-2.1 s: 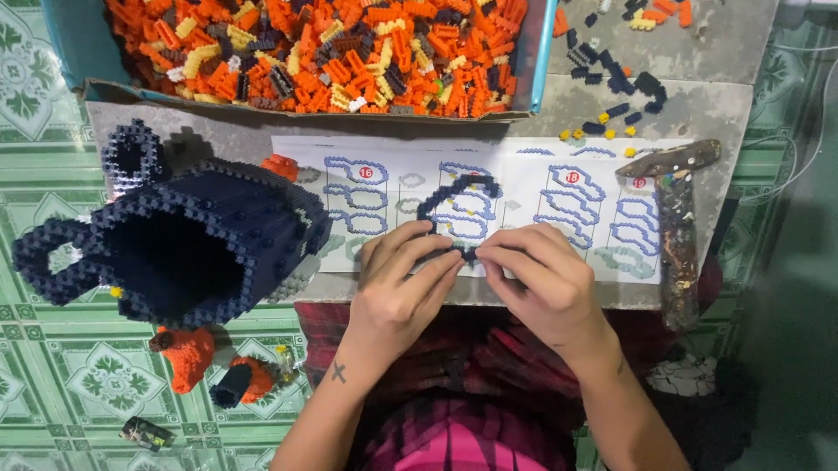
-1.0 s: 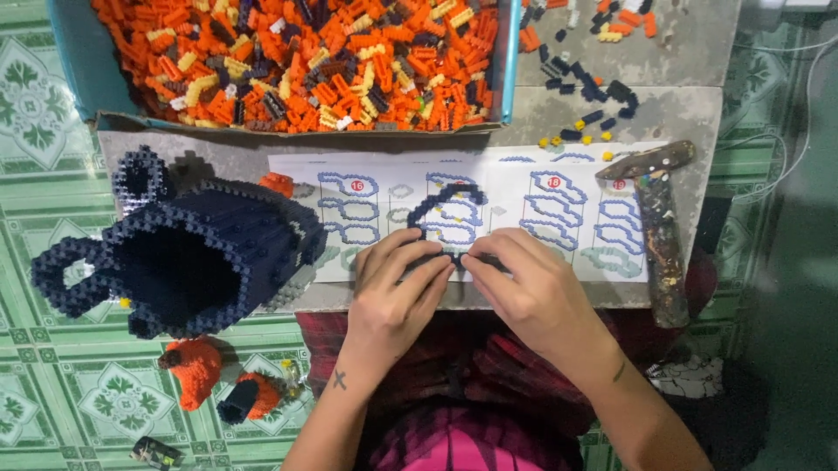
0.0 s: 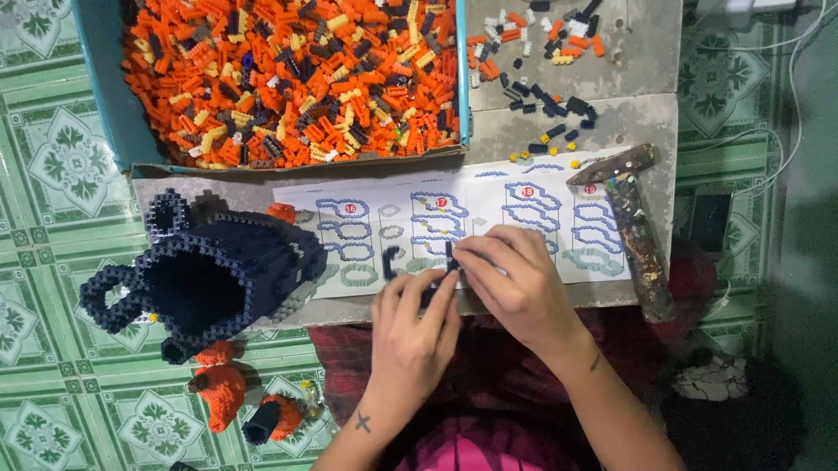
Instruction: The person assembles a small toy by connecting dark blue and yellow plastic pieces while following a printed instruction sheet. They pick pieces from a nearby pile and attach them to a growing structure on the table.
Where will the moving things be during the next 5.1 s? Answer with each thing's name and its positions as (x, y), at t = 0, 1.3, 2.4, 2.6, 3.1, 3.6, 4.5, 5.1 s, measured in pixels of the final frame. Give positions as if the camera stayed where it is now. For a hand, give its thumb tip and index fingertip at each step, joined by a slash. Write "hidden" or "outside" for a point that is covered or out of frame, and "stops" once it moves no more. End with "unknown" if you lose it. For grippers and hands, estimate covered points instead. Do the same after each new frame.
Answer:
curved dark blue block chain: (419, 281) (485, 275) (488, 278) (487, 281) (486, 284) (488, 277) (488, 279) (493, 290)
left hand: (452, 304)/(451, 271) (424, 294)/(430, 273) (402, 280)/(405, 270) (409, 283)/(420, 286) (420, 288)/(429, 282) (413, 282)/(423, 282) (438, 288)/(423, 273) (453, 302)/(430, 273)
right hand: (465, 269)/(456, 251) (484, 252)/(482, 228) (510, 253)/(497, 230) (496, 252)/(489, 236) (496, 247)/(486, 234) (496, 244)/(487, 231) (498, 245)/(487, 234) (514, 249)/(502, 228)

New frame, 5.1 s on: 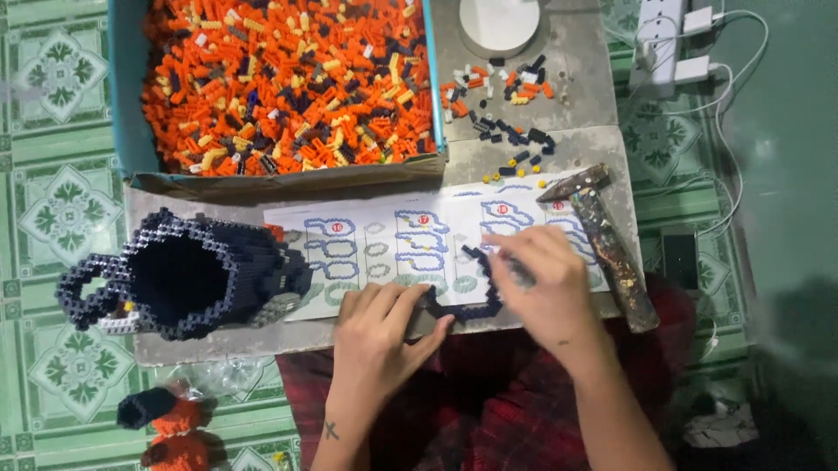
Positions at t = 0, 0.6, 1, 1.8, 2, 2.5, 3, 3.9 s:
curved dark blue block chain: (482, 298) (468, 299) (472, 298) (449, 322) (451, 326) (449, 339) (445, 334) (446, 327)
tiny yellow block: (486, 178) (478, 187) (498, 230) (477, 289) (471, 292) (453, 298) (447, 306) (436, 305)
left hand: (445, 314)/(423, 284) (444, 326)/(433, 288) (438, 324)/(434, 293) (449, 329)/(451, 307) (443, 324)/(445, 302) (441, 327)/(441, 309) (442, 326)/(440, 312) (436, 316)/(438, 306)
right hand: (498, 260)/(485, 239) (487, 199)/(480, 184) (508, 241)/(505, 223) (482, 303)/(484, 289) (477, 308)/(479, 292) (464, 315)/(459, 293) (457, 320)/(453, 298) (499, 193)/(488, 167)

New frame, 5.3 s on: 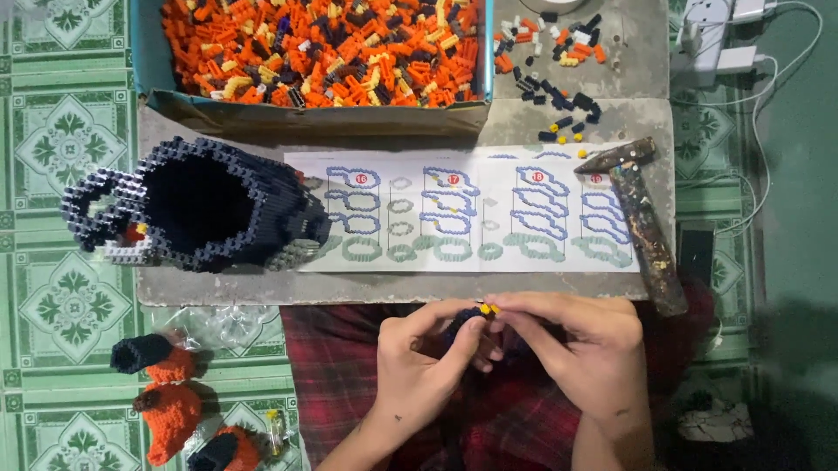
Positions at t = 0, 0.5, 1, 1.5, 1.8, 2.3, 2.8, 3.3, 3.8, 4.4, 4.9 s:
curved dark blue block chain: (479, 332) (481, 338) (485, 335) (491, 323) (499, 319) (497, 287) (500, 281) (499, 278) (497, 284) stops
tiny yellow block: (483, 310) (486, 313) (491, 317) (492, 311) (462, 287) (455, 255) (455, 251) (455, 247) (465, 248) stops
tiny yellow block: (488, 307) (491, 312) (493, 314) (496, 307) (462, 282) (456, 251) (455, 247) (455, 243) (464, 245) stops
tiny dark blue block: hidden hidden hidden hidden hidden hidden hidden (546, 118) (487, 247) (475, 243) (470, 248)
left hand: (481, 327)/(486, 310) (486, 330)/(488, 312) (486, 333)/(488, 312) (486, 327)/(491, 303) (470, 310)/(453, 274) (459, 281)/(450, 248) (459, 276)/(453, 246) (458, 273)/(455, 247) (464, 273)/(463, 251) stops
right hand: (508, 321)/(501, 301) (507, 326)/(498, 302) (507, 331)/(502, 308) (513, 321)/(508, 292) (525, 306)/(529, 262) (567, 216)/(568, 194) (561, 89)/(552, 74) (545, 134)/(533, 112) (501, 268)/(497, 247) (490, 262)/(481, 242) (483, 260)/(476, 247)

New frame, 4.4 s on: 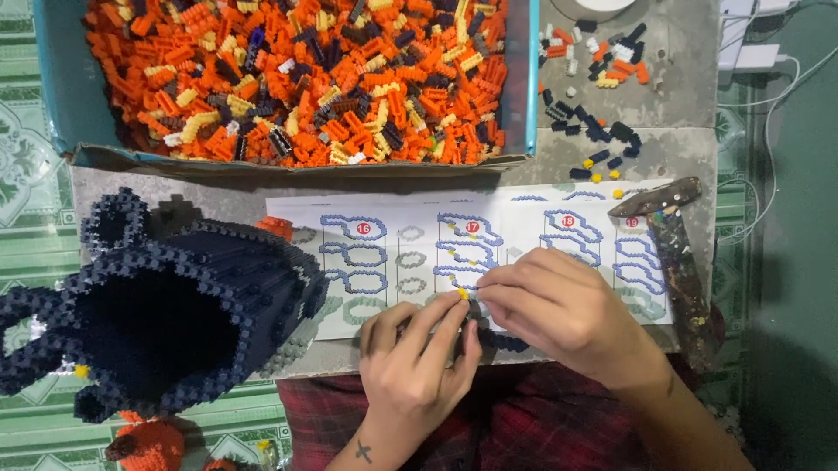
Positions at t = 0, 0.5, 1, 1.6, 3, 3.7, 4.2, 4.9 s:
curved dark blue block chain: (503, 340) (501, 344) (502, 347) (510, 347) (499, 350) (514, 342) (514, 349) (503, 376)
tiny yellow block: (463, 296) (463, 295) (463, 295) (465, 300) (460, 296) (457, 307) (459, 310) (472, 314)
tiny yellow block: (463, 293) (463, 292) (463, 293) (465, 298) (460, 295) (457, 305) (459, 309) (474, 311)
tiny yellow block: (596, 178) (596, 178) (596, 178) (596, 178) (596, 178) (596, 189) (570, 268) hidden
tiny dark blue block: (475, 290) (468, 292) (466, 291) (469, 294) (465, 292) (462, 301) (462, 302) (480, 313)
left hand: (465, 323)/(461, 301) (465, 326)/(459, 303) (463, 329)/(458, 303) (465, 329)/(460, 304) (460, 329)/(460, 305) (474, 337)/(458, 311) (479, 340)/(448, 316) (450, 348)/(457, 313)
right hand: (493, 312)/(485, 293) (482, 306)/(476, 295) (479, 315)/(472, 297) (531, 302)/(507, 278) (480, 310)/(470, 289) (612, 192)/(608, 174) (575, 270)/(568, 258) (533, 317)/(532, 304)

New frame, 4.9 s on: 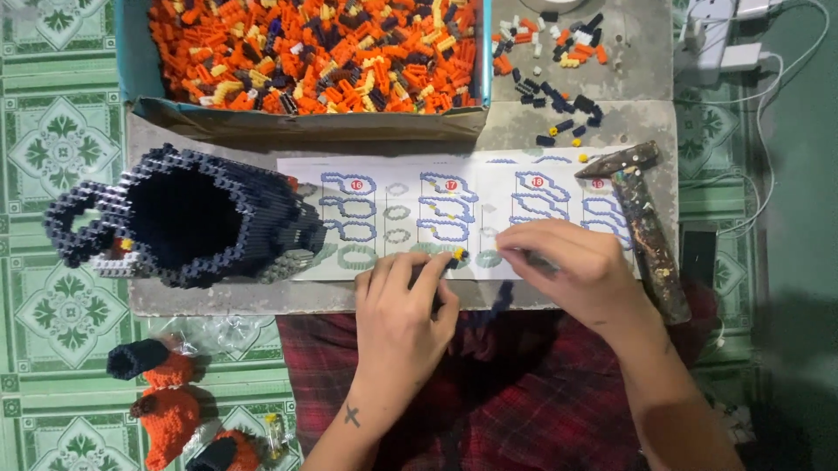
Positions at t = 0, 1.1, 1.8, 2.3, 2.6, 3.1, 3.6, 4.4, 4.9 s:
curved dark blue block chain: (484, 309) (459, 310) (467, 300) (488, 321) (493, 287) (502, 280) (503, 286) (495, 289) (495, 289)
tiny yellow block: (457, 255) (459, 260) (454, 244) (460, 287) (454, 252) stops
tiny yellow block: (458, 253) (460, 258) (454, 242) (460, 285) (454, 249) stops
tiny yellow block: hidden (463, 255) (463, 239) (467, 279) (456, 241) stops
short dark blue block: hidden hidden hidden (541, 143) (519, 192) (521, 200) (522, 200) (472, 224) (461, 229)
left hand: (438, 287)/(443, 253) (446, 273)/(450, 252) (448, 263)/(446, 242) (455, 310)/(447, 292) (458, 276)/(447, 259) (459, 275)/(458, 260) (449, 276)/(456, 259) (451, 272)/(454, 252) (455, 273)/(456, 253)
right hand: (509, 257)/(505, 241) (485, 272)/(474, 259) (545, 204)/(532, 185) (554, 148)/(548, 135) (535, 203)/(521, 188) (527, 213)/(522, 190) (524, 212)/(522, 192) (484, 247)/(474, 229) (476, 245)/(468, 233)

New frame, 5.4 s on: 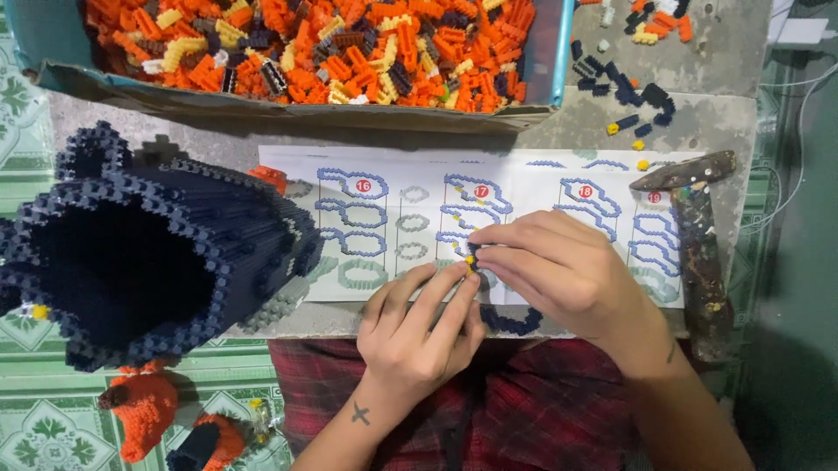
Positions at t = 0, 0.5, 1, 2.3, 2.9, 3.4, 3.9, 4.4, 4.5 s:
curved dark blue block chain: (508, 321) (494, 319) hidden (500, 324) (503, 298) (537, 282) (565, 261) (575, 265) (571, 266)
tiny yellow block: hidden hidden hidden hidden (451, 266) (477, 265) (504, 270) hidden hidden
tiny yellow block: hidden hidden hidden hidden (451, 264) (478, 263) (504, 268) hidden hidden
tiny yellow block: (470, 259) (471, 257) hidden hidden (451, 254) (472, 254) (495, 261) hidden hidden
short dark blue block: (473, 247) (472, 248) hidden (468, 249) (450, 241) (469, 243) (491, 253) hidden hidden
left hand: (464, 294)/(470, 272) (469, 294)/(469, 269) (473, 294)/(468, 272) (454, 295)/(463, 277) (464, 314)/(466, 287) (505, 308)/(499, 280) (515, 315)/(516, 269) (512, 314)/(525, 279) (517, 317)/(528, 282)
right hand: (493, 267)/(486, 255) (501, 287)/(480, 253) (499, 284)/(480, 254) (491, 290)/(469, 262) (637, 131)/(626, 105) (574, 26)/(564, 2) (601, 62)/(597, 40) (598, 320)/(607, 305) (589, 322)/(600, 308)

